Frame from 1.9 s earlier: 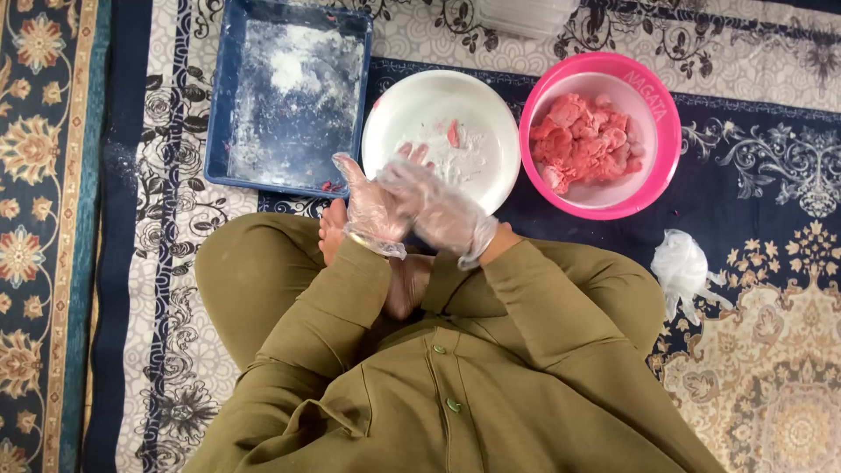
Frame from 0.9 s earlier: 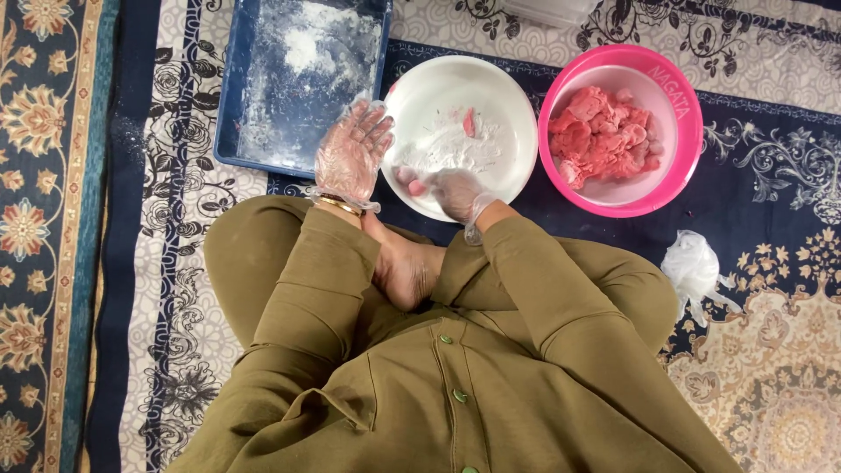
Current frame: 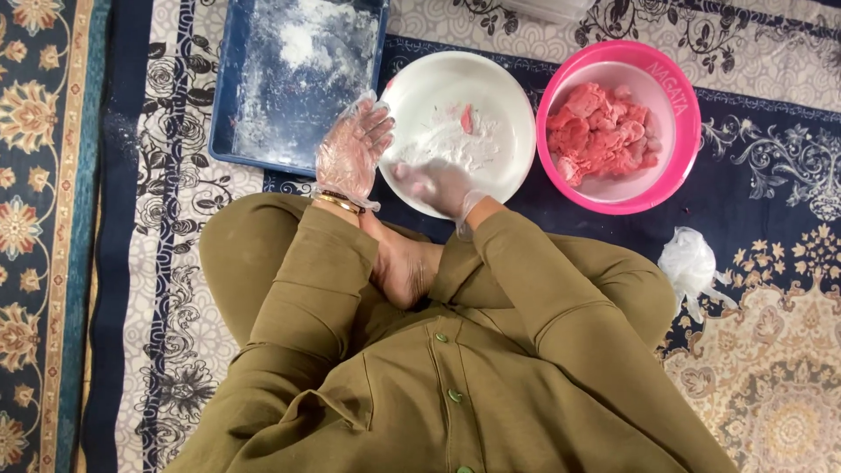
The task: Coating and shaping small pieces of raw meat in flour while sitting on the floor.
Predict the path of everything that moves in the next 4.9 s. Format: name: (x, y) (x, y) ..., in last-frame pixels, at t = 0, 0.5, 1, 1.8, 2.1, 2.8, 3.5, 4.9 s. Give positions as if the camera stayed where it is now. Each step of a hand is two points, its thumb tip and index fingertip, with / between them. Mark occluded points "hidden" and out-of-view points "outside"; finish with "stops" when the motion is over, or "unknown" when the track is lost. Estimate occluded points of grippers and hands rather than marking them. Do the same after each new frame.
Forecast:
left hand: (356, 110)/(371, 102) (365, 111)/(376, 103) (355, 107)/(378, 105) (364, 109)/(379, 107) (362, 110)/(378, 108) (364, 109)/(379, 109) (362, 108)/(379, 107) (382, 113)/(386, 104)
right hand: (413, 191)/(412, 177) (454, 146)/(462, 124) (617, 107)/(620, 87) (553, 174)/(568, 164) (558, 168)/(567, 167) (574, 159)/(577, 154) (580, 159)/(579, 158) (705, 149)/(650, 111)

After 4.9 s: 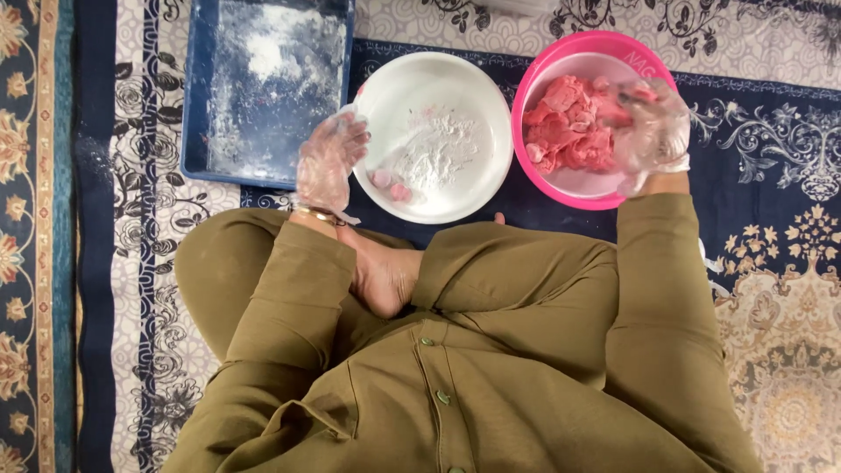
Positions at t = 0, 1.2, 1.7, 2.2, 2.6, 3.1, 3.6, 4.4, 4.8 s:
soft pink lump of meat: hidden (427, 193) (434, 189) (436, 187) (429, 175) (430, 192) (421, 184) (425, 192) (421, 185)
left hand: (346, 126)/(352, 116) (444, 156)/(441, 145) (432, 189)/(432, 183) (428, 192)/(430, 190) (437, 182)/(433, 170) (432, 202)/(433, 192) (424, 178)/(427, 170) (423, 177)/(423, 189) (425, 183)/(424, 189)
right hand: (677, 142)/(618, 106) (426, 193)/(427, 181) (426, 195)/(438, 180) (447, 177)/(450, 168) (423, 201)/(426, 193) (431, 193)/(430, 177) (425, 195)/(420, 189) (431, 196)/(434, 187) (434, 190)/(433, 183)

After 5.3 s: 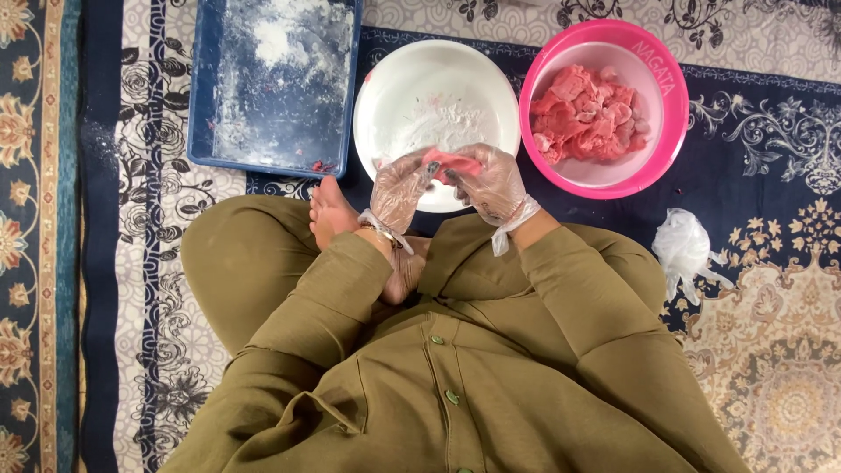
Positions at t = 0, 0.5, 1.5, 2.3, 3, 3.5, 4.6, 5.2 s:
soft pink lump of meat: (451, 163) (439, 167) (432, 166) (446, 173) (426, 156) (445, 160) (444, 173) (431, 165)
left hand: (428, 173)/(428, 162) (437, 167)/(436, 159) (433, 167)/(435, 158) (448, 168)/(448, 166) (425, 163)/(421, 158) (443, 170)/(439, 155) (452, 181)/(447, 183) (421, 160)/(424, 155)
right hand: (443, 166)/(446, 154) (438, 178)/(453, 157) (436, 179)/(437, 152) (452, 168)/(450, 166) (423, 179)/(422, 155) (443, 164)/(442, 150) (426, 178)/(431, 158) (441, 171)/(436, 170)

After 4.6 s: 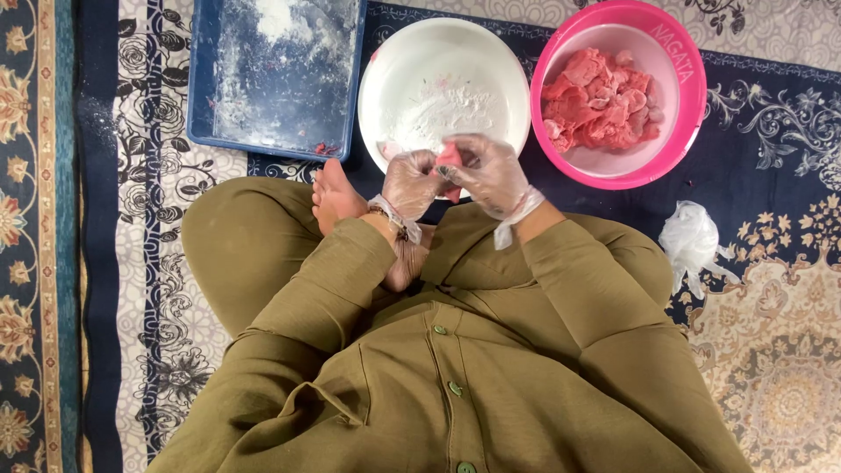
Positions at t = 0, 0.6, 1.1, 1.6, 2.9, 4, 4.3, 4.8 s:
soft pink lump of meat: (449, 159) (437, 150) (443, 162) (444, 161) (453, 147) (438, 146) (452, 166) (458, 152)
left hand: (458, 167)/(452, 170) (426, 146)/(429, 140) (440, 157)/(441, 150) (452, 167)/(450, 167) (439, 141)/(443, 141) (447, 144)/(451, 143) (454, 185)/(457, 174) (453, 154)/(451, 146)
right hand: (431, 165)/(437, 143) (446, 157)/(442, 156) (420, 184)/(426, 146) (447, 151)/(440, 150) (469, 154)/(465, 128) (466, 149)/(467, 113) (439, 173)/(443, 154) (460, 146)/(462, 134)

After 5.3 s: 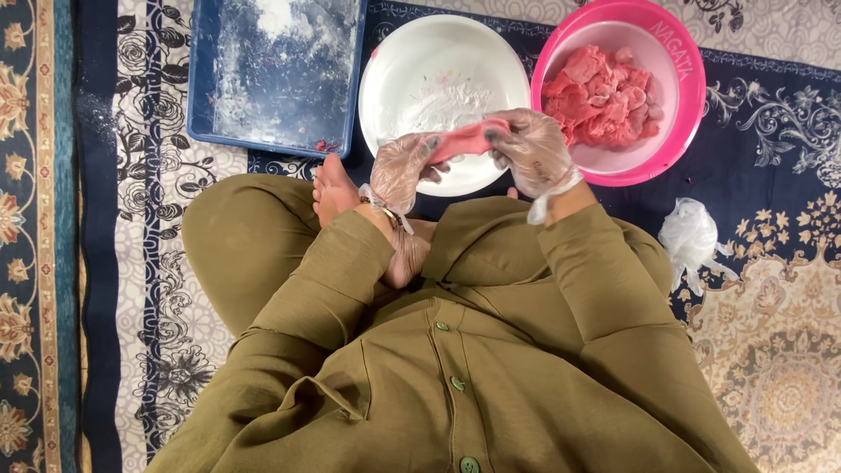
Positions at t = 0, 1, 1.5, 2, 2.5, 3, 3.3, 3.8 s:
soft pink lump of meat: (465, 139) (454, 148) (455, 152) (454, 143) (465, 142) (428, 138) (445, 152) (458, 142)
left hand: (439, 151)/(440, 148) (450, 147)/(456, 139) (443, 148)/(447, 142) (452, 161)/(450, 148) (452, 151)/(449, 128) (442, 144)/(431, 126) (403, 161)/(398, 142) (456, 152)/(452, 140)
right hand: (487, 131)/(488, 124) (447, 151)/(460, 137) (466, 137)/(468, 148) (443, 143)/(450, 133) (474, 143)/(479, 130) (442, 172)/(444, 124) (445, 154)/(450, 121) (460, 128)/(454, 141)

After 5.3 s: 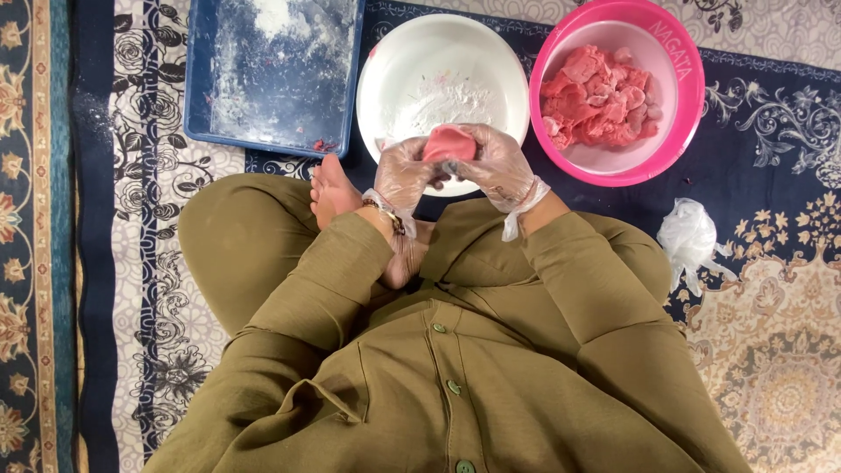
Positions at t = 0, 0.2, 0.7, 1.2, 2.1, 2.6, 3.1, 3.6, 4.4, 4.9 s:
soft pink lump of meat: (448, 145) (445, 145) (433, 143) (428, 141) (444, 147) (451, 146) (455, 134) (438, 143) (457, 152) (441, 149)
left hand: (454, 165)/(448, 148) (444, 153)/(442, 146) (426, 134)/(432, 143) (434, 127)/(423, 153) (445, 151)/(447, 144) (459, 156)/(459, 150) (426, 135)/(431, 134) (433, 133)/(434, 138) (447, 148)/(452, 144) (441, 145)/(436, 150)
right hand: (454, 148)/(457, 139) (449, 159)/(456, 135) (440, 157)/(441, 130) (621, 85)/(723, 53) (448, 152)/(441, 130) (447, 152)/(441, 134) (445, 137)/(445, 124) (433, 167)/(448, 115) (441, 164)/(437, 142) (443, 156)/(445, 131)

